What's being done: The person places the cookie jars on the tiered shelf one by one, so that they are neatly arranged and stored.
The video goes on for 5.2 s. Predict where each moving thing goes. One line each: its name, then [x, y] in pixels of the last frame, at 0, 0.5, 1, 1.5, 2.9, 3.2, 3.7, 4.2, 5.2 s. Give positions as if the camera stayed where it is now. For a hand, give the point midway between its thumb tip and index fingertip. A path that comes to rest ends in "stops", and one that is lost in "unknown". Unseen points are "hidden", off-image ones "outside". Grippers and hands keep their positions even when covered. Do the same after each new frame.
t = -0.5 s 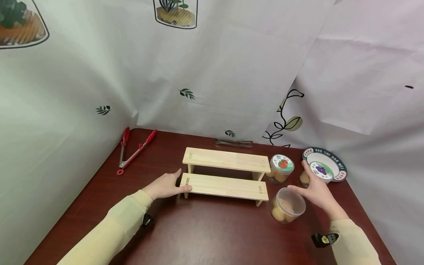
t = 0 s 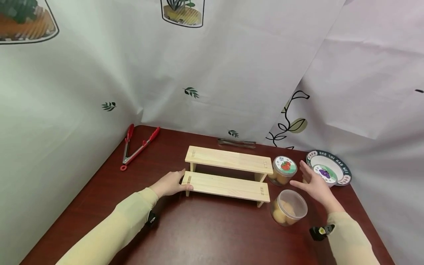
cookie jar with strawberry lid: [283, 170] [283, 170] [283, 169] [283, 169] [291, 163] [295, 160] [288, 157] [274, 154] [246, 150]
right hand: [296, 172] [292, 169] [289, 168] [289, 169] [299, 162] [302, 158] [296, 155] [280, 152] [250, 147]

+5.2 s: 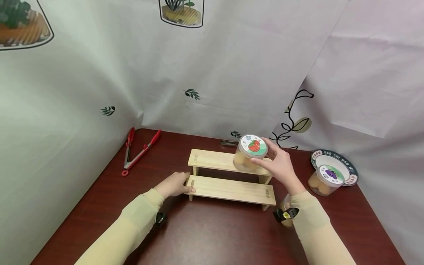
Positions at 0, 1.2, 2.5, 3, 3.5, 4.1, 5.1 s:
cookie jar with strawberry lid: [250, 152] [217, 150] stops
right hand: [254, 149] [219, 145] [230, 145] [253, 150] [278, 158] [306, 166] [336, 177]

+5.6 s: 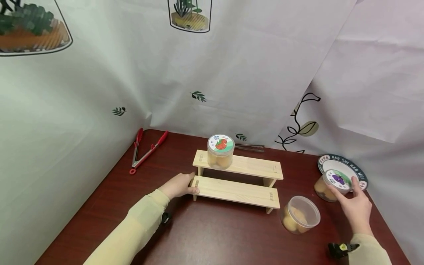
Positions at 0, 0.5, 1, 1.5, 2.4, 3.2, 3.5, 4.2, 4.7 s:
cookie jar with grape lid: [333, 185] [332, 185] [331, 184] [330, 184] [324, 176] [308, 166] [300, 162] [272, 159] [256, 155]
right hand: [346, 183] [348, 185] [344, 183] [343, 184] [338, 175] [320, 162] [311, 158] [279, 154] [261, 149]

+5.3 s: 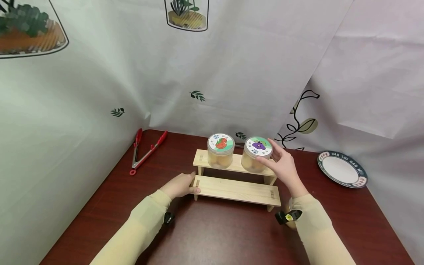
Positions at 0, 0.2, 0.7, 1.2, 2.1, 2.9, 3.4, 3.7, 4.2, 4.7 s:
cookie jar with plain clear lid: [295, 213] [295, 213] [295, 213] [295, 213] [295, 213] [295, 213] [303, 213] [303, 213] [302, 209] [304, 203]
right hand: [261, 148] [261, 149] [268, 149] [279, 158] [304, 189] [309, 208] [309, 209] [309, 209] [309, 205] [311, 201]

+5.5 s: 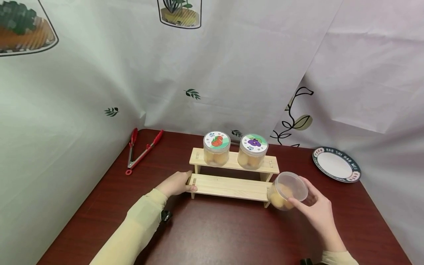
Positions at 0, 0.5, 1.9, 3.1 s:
cookie jar with plain clear lid: [288, 191] [270, 190] [220, 183] [215, 181]
right hand: [294, 189] [275, 187] [222, 178] [220, 180]

